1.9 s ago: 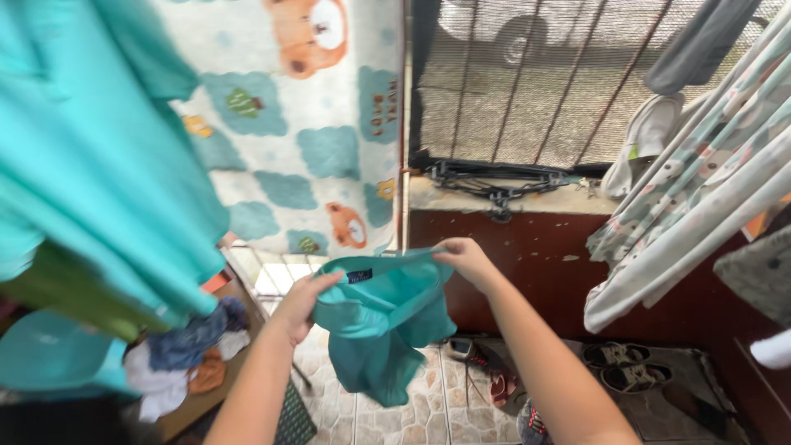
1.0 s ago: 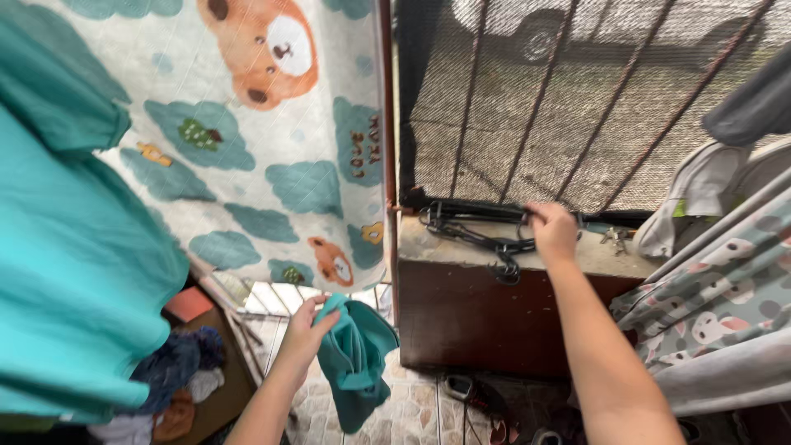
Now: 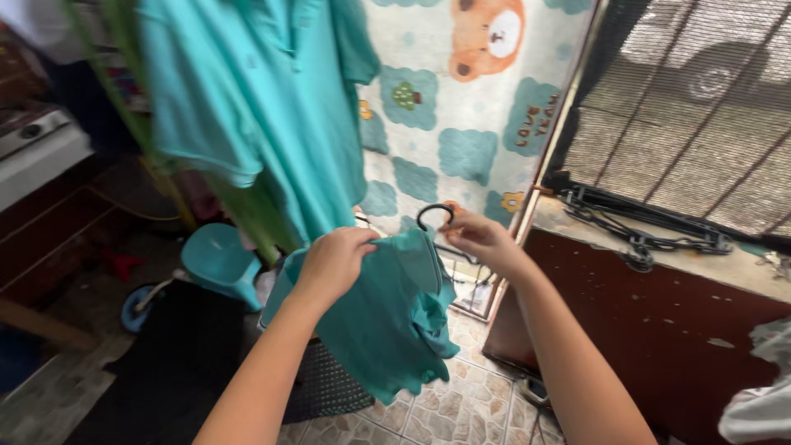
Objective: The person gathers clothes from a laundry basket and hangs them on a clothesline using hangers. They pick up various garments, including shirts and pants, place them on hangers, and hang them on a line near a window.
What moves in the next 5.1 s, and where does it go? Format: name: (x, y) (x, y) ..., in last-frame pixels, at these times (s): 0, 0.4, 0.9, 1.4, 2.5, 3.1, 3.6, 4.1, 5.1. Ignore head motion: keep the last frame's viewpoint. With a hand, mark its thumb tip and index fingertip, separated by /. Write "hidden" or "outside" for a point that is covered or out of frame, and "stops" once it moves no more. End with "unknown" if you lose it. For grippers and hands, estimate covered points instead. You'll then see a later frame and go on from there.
teal polo shirt: (371, 315) (276, 374) (77, 435) (154, 341) (335, 37) hidden hidden hidden hidden
black plastic hanger: (430, 241) (380, 236) (278, 230) (293, 185) outside hidden hidden hidden hidden
left hand: (373, 246)/(375, 239) (312, 254)/(316, 239) (211, 273)/(219, 255) (199, 242)/(213, 218) outside (268, 214)/(265, 204) outside outside outside
right hand: (451, 244)/(444, 234) (423, 268)/(418, 254) (367, 201)/(367, 196) (376, 184)/(373, 176) (408, 136)/(405, 109) (331, 148)/(328, 97) (65, 381)/(21, 343) outside outside

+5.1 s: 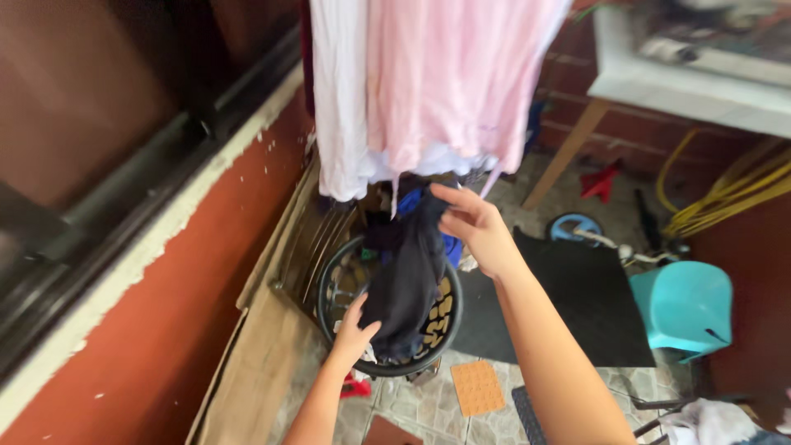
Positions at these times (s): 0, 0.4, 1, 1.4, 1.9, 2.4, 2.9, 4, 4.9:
gray T-shirt with dark sleeves: (405, 278) (613, 191) hidden outside outside outside outside outside outside
left hand: (380, 325)/(367, 294) (488, 211)/(474, 155) outside outside outside outside outside outside outside
right hand: (443, 220)/(435, 191) outside unknown

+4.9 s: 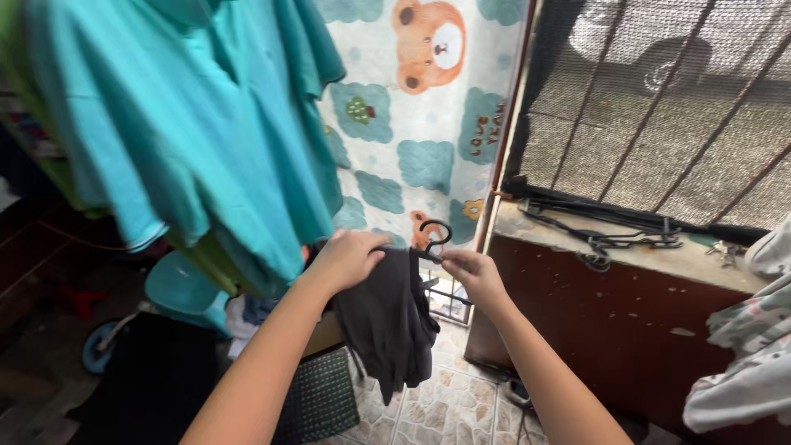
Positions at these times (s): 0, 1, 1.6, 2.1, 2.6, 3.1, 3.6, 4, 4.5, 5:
gray T-shirt with dark sleeves: (386, 315) (312, 352) (322, 338) (362, 293) (513, 143) (431, 147) hidden hidden hidden hidden
black plastic hanger: (426, 256) (300, 236) (294, 226) (350, 156) outside outside hidden hidden hidden hidden
left hand: (383, 256)/(390, 240) (229, 272)/(231, 261) (246, 255)/(245, 247) (258, 195)/(254, 186) (346, 103)/(304, 50) (297, 171)/(269, 123) (85, 318)/(24, 280) outside outside outside
right hand: (441, 264)/(438, 257) (432, 236)/(424, 221) (401, 225)/(386, 205) (463, 165)/(460, 148) outside outside (218, 28)/outside (20, 329)/outside outside outside

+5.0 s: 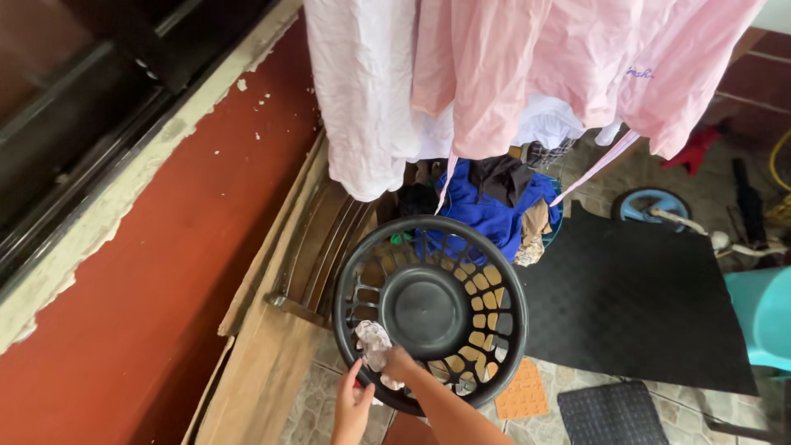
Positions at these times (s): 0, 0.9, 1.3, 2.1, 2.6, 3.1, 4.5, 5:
small white cloth: (374, 344) (521, 329) outside outside outside hidden hidden hidden
black round laundry basket: (429, 313) (429, 313) (429, 313) (429, 313) (429, 313) (429, 313) (507, 302) (524, 228)
blue laundry basket with clothes: (494, 208) (494, 208) (494, 208) (494, 208) (494, 208) (494, 208) (493, 264) (462, 303)
left hand: (373, 384)/(362, 358) (496, 350)/(484, 307) outside/(709, 416) (687, 388)/(694, 350) (505, 299)/(497, 267) (447, 320)/(430, 290) (482, 292)/(462, 252) (514, 238)/(531, 211)
right hand: (380, 369)/(375, 356) (550, 362)/(548, 334) outside (728, 411)/outside (576, 300)/(611, 275) (524, 294)/(540, 262) (460, 307)/(453, 297) (459, 352)/(449, 349)

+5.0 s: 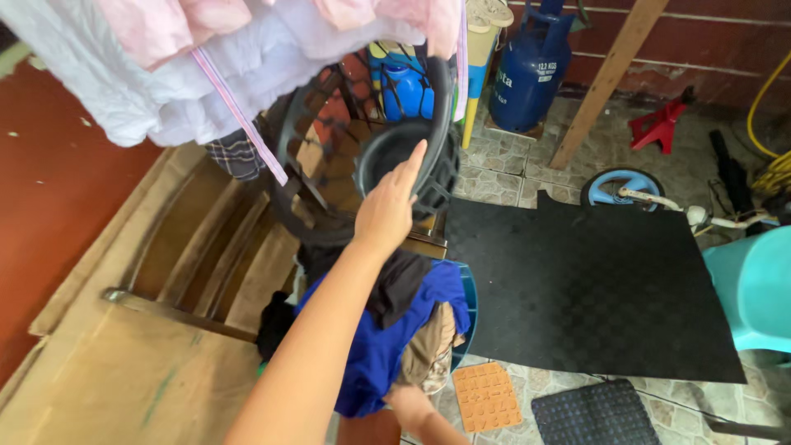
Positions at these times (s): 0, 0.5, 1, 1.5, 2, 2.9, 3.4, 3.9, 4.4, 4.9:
black round laundry basket: (367, 148) (375, 162) (339, 174) (339, 174) (339, 174) (339, 174) (339, 174) hidden hidden hidden
blue laundry basket with clothes: (377, 328) (376, 337) (342, 375) (317, 423) (317, 423) (317, 423) (317, 423) hidden hidden hidden
royal blue pants: (377, 346) (377, 346) (377, 346) (359, 406) (352, 319) (527, 328) hidden hidden hidden hidden
left hand: (412, 200)/(419, 140) (400, 210)/(428, 176) (328, 325)/(328, 281) (328, 406)/(295, 408) (195, 273)/(221, 263) unknown
right hand: (399, 405)/(384, 401) (389, 421)/(377, 410) outside (395, 442)/(389, 409) (431, 283)/(433, 265) unknown

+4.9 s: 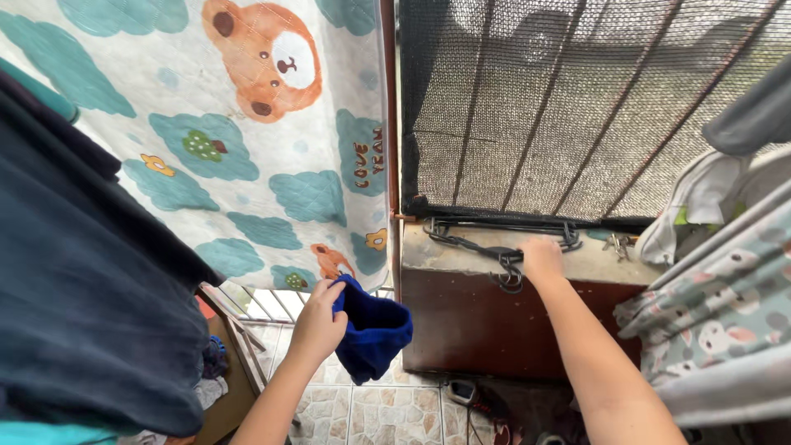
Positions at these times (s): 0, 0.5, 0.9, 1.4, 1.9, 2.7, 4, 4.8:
royal blue pants: (371, 331) (379, 323) (363, 338) (346, 343) (351, 357) (339, 341) outside outside
black plastic hanger: (504, 244) (503, 239) (503, 228) (522, 239) (343, 271) (270, 350) hidden hidden
left hand: (337, 311)/(342, 283) (347, 299)/(349, 274) (339, 319)/(344, 292) (322, 320)/(317, 295) (316, 325)/(314, 294) (228, 318)/(229, 291) (306, 321)/(285, 227) outside
right hand: (524, 253)/(519, 250) (509, 242)/(508, 238) (501, 232)/(503, 230) (520, 223)/(526, 219) (359, 270)/(359, 273) (348, 284)/(356, 271) unknown

